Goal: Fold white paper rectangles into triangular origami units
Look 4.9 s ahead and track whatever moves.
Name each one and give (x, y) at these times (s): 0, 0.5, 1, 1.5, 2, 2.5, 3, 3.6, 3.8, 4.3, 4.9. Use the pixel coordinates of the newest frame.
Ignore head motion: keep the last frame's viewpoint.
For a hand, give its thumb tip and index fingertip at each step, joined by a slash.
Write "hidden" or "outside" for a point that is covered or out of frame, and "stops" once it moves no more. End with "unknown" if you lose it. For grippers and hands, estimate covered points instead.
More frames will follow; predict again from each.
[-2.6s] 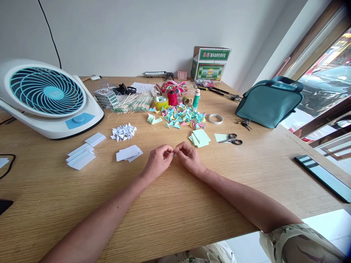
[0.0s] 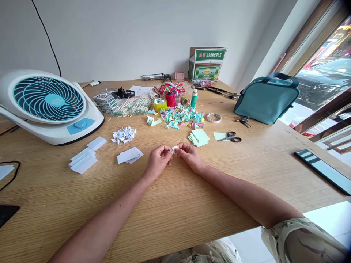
small folded white paper: (175, 148) (174, 148) (173, 151) (173, 153) (171, 154) (171, 155) (171, 156) (171, 156) (170, 156) (170, 155) (174, 155)

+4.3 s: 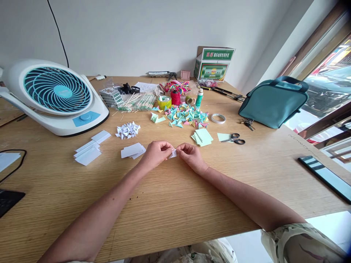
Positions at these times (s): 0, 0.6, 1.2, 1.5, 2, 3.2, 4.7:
small folded white paper: (173, 153) (178, 152) (176, 149) (179, 148) (179, 147) (175, 148) (175, 145)

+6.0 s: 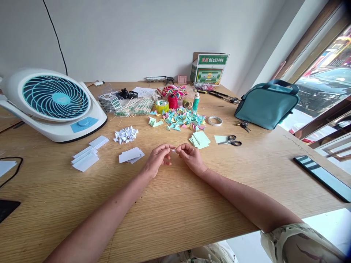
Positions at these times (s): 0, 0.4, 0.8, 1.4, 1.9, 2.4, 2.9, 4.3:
right hand: (177, 150)/(177, 152) (177, 150)/(175, 151) (177, 150)/(177, 153) (177, 151)/(178, 152) (176, 151)/(175, 150) (176, 153)/(173, 148) (174, 156)/(171, 145) (174, 151)/(177, 153)

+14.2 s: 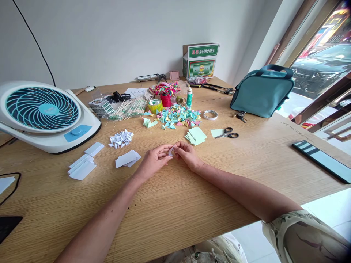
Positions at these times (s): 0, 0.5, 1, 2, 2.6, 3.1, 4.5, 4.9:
left hand: (174, 157)/(174, 147) (174, 157)/(174, 147) (173, 157)/(174, 147) (170, 156)/(175, 147) (171, 155)/(175, 146) (170, 155)/(174, 147) (164, 154)/(170, 150) (165, 154)/(169, 151)
right hand: (173, 146)/(174, 150) (172, 147)/(174, 150) (173, 147)/(174, 150) (173, 149)/(174, 150) (171, 150)/(174, 151) (171, 151)/(174, 152) (171, 148)/(169, 156) (169, 150)/(170, 154)

